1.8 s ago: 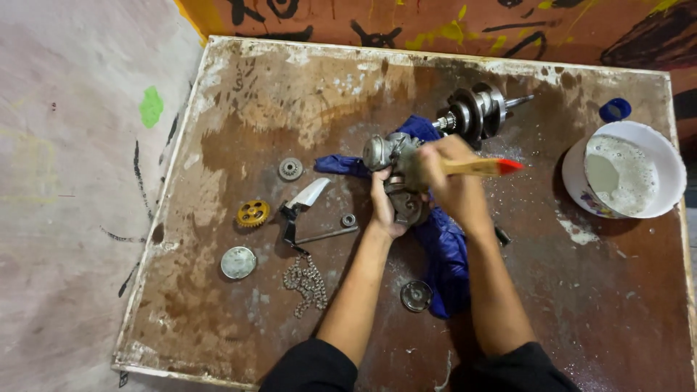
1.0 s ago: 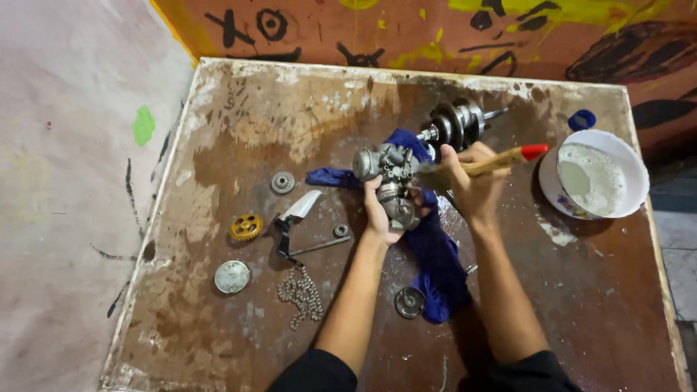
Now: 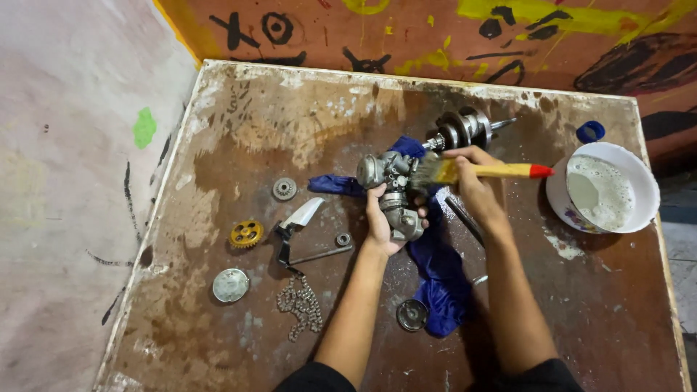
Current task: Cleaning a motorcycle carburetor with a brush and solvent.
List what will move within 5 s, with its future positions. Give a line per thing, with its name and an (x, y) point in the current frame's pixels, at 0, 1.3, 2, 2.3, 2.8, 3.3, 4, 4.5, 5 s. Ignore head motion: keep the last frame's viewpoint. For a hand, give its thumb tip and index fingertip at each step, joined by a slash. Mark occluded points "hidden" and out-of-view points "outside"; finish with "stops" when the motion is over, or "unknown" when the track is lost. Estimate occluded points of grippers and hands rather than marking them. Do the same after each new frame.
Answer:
grey metal carburetor: (392, 189) (388, 189) (385, 190) (374, 187) (389, 203) (378, 186) (394, 189) stops
wooden paintbrush with red tip: (479, 170) (446, 166) (448, 160) (401, 167) (405, 158) (408, 164) (469, 217) (465, 212) (470, 143)
left hand: (381, 183)/(414, 190) (376, 182)/(412, 188) (374, 184)/(411, 185) (362, 184)/(403, 176) (373, 190)/(410, 197) (371, 187)/(403, 178) (381, 184)/(421, 184) (382, 185)/(411, 181) (379, 181)/(418, 183)
right hand: (459, 157)/(447, 157) (429, 157)/(424, 168) (431, 135)/(420, 153) (386, 161)/(384, 183) (396, 139)/(391, 162) (381, 157)/(384, 173) (443, 223)/(435, 209) (429, 212)/(429, 184) (439, 149)/(448, 136)

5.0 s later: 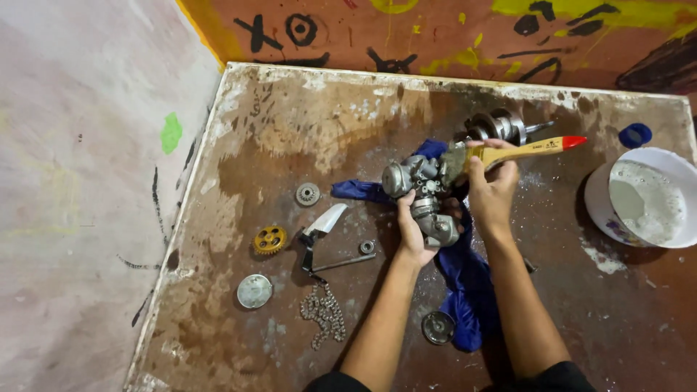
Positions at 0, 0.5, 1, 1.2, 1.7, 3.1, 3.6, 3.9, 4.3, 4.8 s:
grey metal carburetor: (423, 197) (422, 194) (413, 196) (417, 198) (419, 200) (430, 195) (436, 199) (436, 196) (437, 196) (442, 205)
wooden paintbrush with red tip: (510, 152) (523, 167) (490, 158) (528, 127) (504, 157) (505, 165) (508, 167) (533, 188) (504, 196) (544, 180)
left hand: (408, 188)/(449, 191) (409, 188)/(446, 192) (399, 192)/(431, 192) (404, 195)/(440, 201) (405, 194)/(435, 195) (421, 187)/(448, 203) (443, 203)/(448, 205) (439, 202)/(450, 204) (440, 201)/(455, 205) (448, 206)/(462, 210)
right hand: (475, 157)/(485, 144) (496, 167)/(499, 163) (473, 160)/(469, 161) (498, 127)/(490, 130) (486, 154)/(482, 156) (486, 165)/(474, 174) (486, 161)/(488, 158) (495, 187)/(488, 179) (486, 184)/(478, 192) (520, 154)/(511, 150)

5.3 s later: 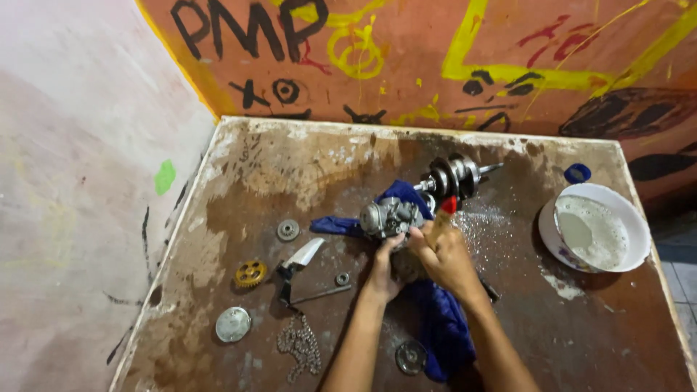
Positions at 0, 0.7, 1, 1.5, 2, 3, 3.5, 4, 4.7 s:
wooden paintbrush with red tip: (435, 231) (482, 243) (477, 291) (439, 290) (457, 187) (459, 201) (456, 191) (452, 259) (439, 303)
left hand: (397, 241)/(413, 238) (396, 242)/(412, 246) (390, 241)/(411, 254) (393, 233)/(409, 248) (402, 229)/(405, 229) (400, 234)/(411, 242) (395, 234)/(410, 245) (392, 232)/(408, 231) (397, 235)/(409, 238)
right hand: (416, 234)/(423, 249) (457, 227)/(445, 229) (445, 275)/(434, 282) (420, 285)/(417, 290) (440, 176)/(432, 189) (436, 190)/(428, 203) (447, 184)/(438, 193) (418, 245)/(438, 236) (429, 276)/(428, 254)

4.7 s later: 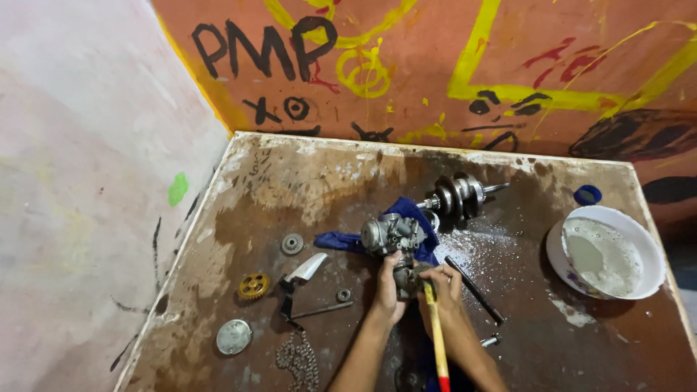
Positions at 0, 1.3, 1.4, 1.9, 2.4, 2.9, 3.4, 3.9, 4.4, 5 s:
grey metal carburetor: (397, 248) (396, 247) (396, 249) (399, 246) (399, 243) (400, 241) (406, 256) (419, 274) (417, 271) (404, 253)
wooden paintbrush with red tip: (435, 324) (452, 216) (446, 228) (453, 216) (446, 225) (481, 244) (475, 223) (478, 218) (534, 242) (520, 244)
left hand: (395, 253)/(407, 257) (402, 250)/(414, 255) (403, 249)/(418, 252) (401, 245)/(416, 243) (413, 254)/(412, 247) (418, 265)/(404, 252) (421, 275)/(418, 268) (417, 274)/(408, 258) (421, 277)/(408, 253) (397, 261)/(421, 260)
right hand: (426, 296)/(424, 273) (426, 205)/(425, 212) (423, 219)/(426, 229) (428, 218)/(429, 234) (429, 216)/(429, 228) (452, 226)/(444, 238) (435, 222)/(436, 227) (444, 217)/(446, 215) (492, 237)/(482, 234) (485, 239)/(477, 235)

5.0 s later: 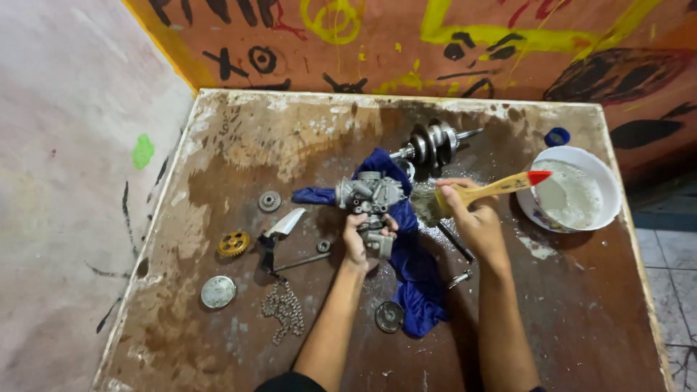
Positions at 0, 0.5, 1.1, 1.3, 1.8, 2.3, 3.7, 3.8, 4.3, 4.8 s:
wooden paintbrush with red tip: (481, 192) (441, 198) (413, 166) (408, 193) (431, 186) (394, 198) (462, 230) (471, 226) (441, 228) (413, 227)
right hand: (448, 188)/(441, 185) (417, 192)/(413, 184) (395, 158)/(393, 164) (389, 188)/(397, 206) (422, 176)/(403, 189) (384, 206)/(379, 207) (445, 219)/(436, 234) (453, 206)/(437, 217) (428, 199)/(418, 197) (393, 212)/(393, 234)

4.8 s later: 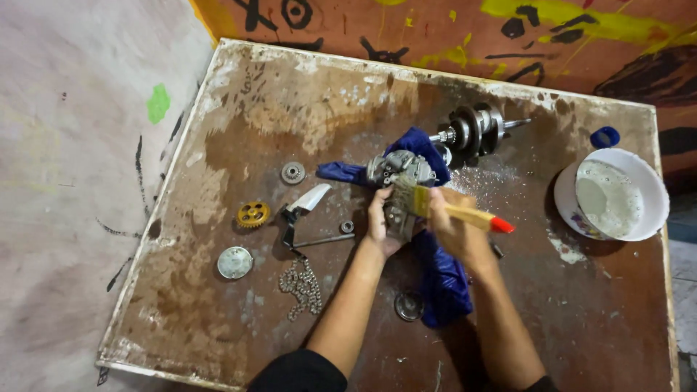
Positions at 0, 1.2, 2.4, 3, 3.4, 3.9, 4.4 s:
wooden paintbrush with red tip: (452, 210) (627, 196) (636, 192) (693, 170) (624, 152) (472, 133) (490, 141)
left hand: (388, 186)/(417, 185) (394, 188)/(420, 199) stops
right hand: (433, 192)/(428, 215) (603, 193)/(614, 198) (611, 192)/(607, 195) (685, 166)/(674, 182) (587, 151)/(553, 151) (446, 139)/(437, 141) (441, 145)/(451, 138)

